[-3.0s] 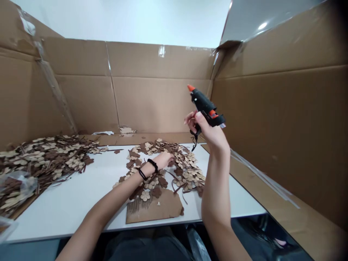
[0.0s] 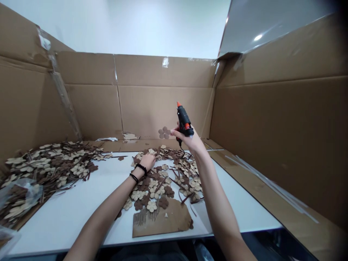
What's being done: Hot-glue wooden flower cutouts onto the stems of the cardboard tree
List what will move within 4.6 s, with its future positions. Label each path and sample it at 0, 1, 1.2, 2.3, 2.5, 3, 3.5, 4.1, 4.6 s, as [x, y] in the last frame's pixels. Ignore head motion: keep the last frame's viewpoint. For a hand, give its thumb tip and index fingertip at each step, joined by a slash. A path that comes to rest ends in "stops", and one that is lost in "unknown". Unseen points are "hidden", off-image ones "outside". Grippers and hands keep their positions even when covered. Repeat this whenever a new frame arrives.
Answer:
black and orange hot glue gun: [184, 120] [180, 121] [181, 122] [174, 123] [177, 121] [217, 113] [214, 113] [218, 111] [223, 111]
brown flower cutout: [164, 133] [162, 135] [162, 134] [157, 134] [158, 134] hidden hidden hidden hidden
left hand: [160, 161]/[158, 159] [162, 137]/[156, 141] [162, 135]/[155, 140] [161, 133]/[159, 135] [157, 137]/[156, 139] [32, 199]/[27, 204] outside [139, 162]/[142, 163] [182, 164]/[184, 166]
right hand: [171, 132]/[176, 128] [167, 134]/[172, 131] [168, 133]/[172, 131] [160, 134]/[166, 129] [162, 131]/[167, 129] [194, 119]/[203, 119] [192, 120]/[201, 118] [198, 118]/[204, 118] [203, 116]/[207, 118]

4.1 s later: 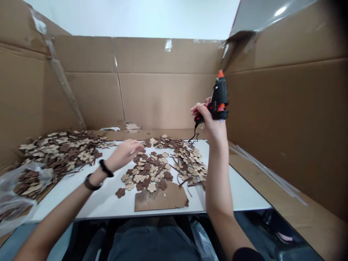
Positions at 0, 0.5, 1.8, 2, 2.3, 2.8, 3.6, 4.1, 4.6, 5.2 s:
black and orange hot glue gun: [219, 97] [224, 97] [180, 119] [179, 119] [180, 119] [180, 119] [180, 109] [197, 103] [200, 101] [185, 107]
brown flower cutout with stems: hidden hidden [155, 122] [155, 123] [155, 123] [152, 121] [164, 128] [174, 119] [176, 116] [164, 118]
left hand: [141, 148]/[143, 150] [182, 152]/[184, 154] [153, 115]/[153, 126] [153, 115]/[153, 126] [154, 115]/[153, 127] [150, 114]/[149, 124] [162, 123]/[160, 132] [167, 148]/[168, 147] [166, 146]/[168, 149] [159, 117]/[155, 115]
right hand: [198, 104]/[205, 105] [203, 103]/[207, 105] [179, 119]/[179, 133] [179, 119]/[180, 133] [180, 118]/[184, 133] [178, 119]/[186, 129] [167, 122]/[173, 120] [179, 115]/[185, 111] [182, 112]/[187, 112] [171, 115]/[175, 114]

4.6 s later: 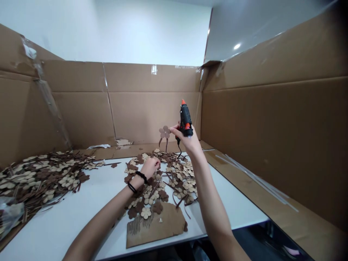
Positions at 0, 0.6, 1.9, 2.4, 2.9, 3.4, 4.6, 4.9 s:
black and orange hot glue gun: [185, 118] [173, 123] [167, 125] [164, 126] [205, 117] [216, 115] [164, 133] [165, 134]
brown flower cutout with stems: [165, 132] [154, 135] [150, 137] [149, 138] [114, 140] hidden hidden hidden
brown flower cutout: hidden [152, 135] [150, 137] [148, 138] [114, 140] hidden hidden hidden
left hand: [158, 162]/[160, 164] [148, 135]/[144, 133] [151, 137]/[151, 140] [150, 138]/[149, 140] [111, 139]/[115, 142] [160, 155]/[160, 154] [138, 133]/[141, 130] [140, 134]/[143, 131]
right hand: [170, 129]/[175, 128] [160, 131]/[164, 130] [152, 137]/[158, 132] [150, 137]/[158, 131] [188, 122]/[196, 121] [196, 122]/[206, 120] [168, 130]/[164, 145] [168, 128]/[166, 145]

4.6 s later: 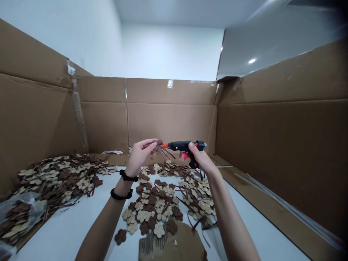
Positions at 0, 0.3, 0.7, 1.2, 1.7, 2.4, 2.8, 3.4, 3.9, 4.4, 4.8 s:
black and orange hot glue gun: [184, 146] [185, 147] [184, 147] [184, 146] [190, 139] [192, 137] [193, 135] [186, 138] [184, 139] [182, 139] [187, 138]
brown flower cutout with stems: [159, 145] [162, 147] [163, 149] [163, 147] [167, 151] [172, 150] [173, 148] [169, 149] [167, 150] [167, 151] [164, 150]
left hand: [158, 144]/[159, 141] [160, 144]/[163, 142] [161, 145]/[163, 143] [161, 145]/[164, 143] [164, 148]/[165, 143] unknown
right hand: [189, 143]/[182, 158] [189, 141]/[185, 158] [188, 141]/[187, 159] [187, 141]/[188, 157] [177, 148]/[179, 145] [179, 147]/[185, 142] [179, 146]/[185, 143] [174, 147]/[179, 146] [171, 148]/[176, 146] [170, 149]/[176, 146] [174, 144]/[181, 144]

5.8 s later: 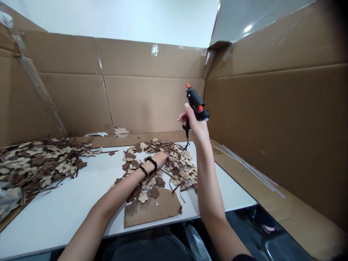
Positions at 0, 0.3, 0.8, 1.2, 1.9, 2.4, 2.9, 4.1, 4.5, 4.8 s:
black and orange hot glue gun: [196, 103] [185, 109] [164, 122] [166, 121] [165, 120] [165, 121] [164, 116] [176, 110] [179, 108] [173, 111]
brown flower cutout: hidden [160, 145] [142, 123] [141, 121] [140, 121] [141, 121] [151, 132] [156, 123] [158, 121] [156, 124]
left hand: [171, 159]/[168, 161] [161, 142]/[161, 142] [141, 123]/[141, 124] [141, 122]/[140, 123] [140, 122]/[141, 124] [140, 122]/[139, 124] [149, 131]/[150, 135] [155, 163]/[155, 161] [153, 146]/[152, 147] [146, 131]/[141, 135]
right hand: [184, 102]/[184, 112] [184, 107]/[176, 120] [165, 116]/[163, 134] [169, 114]/[167, 132] [169, 113]/[168, 131] [163, 116]/[170, 130] [154, 129]/[159, 125] [162, 120]/[167, 117] [165, 118]/[169, 117] [160, 122]/[165, 120]

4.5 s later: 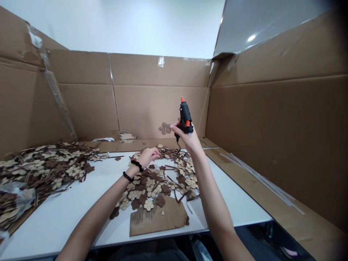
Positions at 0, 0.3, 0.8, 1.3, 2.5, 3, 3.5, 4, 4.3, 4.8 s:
black and orange hot glue gun: [185, 116] [179, 119] [171, 122] [169, 123] [172, 121] [202, 113] [201, 112] [200, 112] [199, 112] [188, 116]
brown flower cutout: [165, 128] [162, 131] [158, 138] [156, 138] [153, 135] [87, 115] hidden hidden hidden hidden
brown flower cutout: hidden [154, 135] [156, 138] [156, 138] [153, 135] [87, 115] hidden hidden hidden hidden
left hand: [159, 152]/[158, 153] [154, 138]/[148, 141] [156, 138]/[151, 142] [157, 138]/[150, 141] [153, 136]/[152, 139] [85, 124]/[102, 125] [152, 174]/[155, 171] [152, 170]/[156, 171] [150, 172]/[151, 172] [158, 147]/[159, 141]
right hand: [171, 125]/[176, 124] [167, 129]/[171, 127] [160, 134]/[165, 131] [159, 135]/[163, 131] [161, 130]/[167, 128] [185, 120]/[192, 118] [184, 118]/[191, 118] [185, 117]/[189, 118] [184, 117]/[189, 119] [176, 123]/[179, 123]

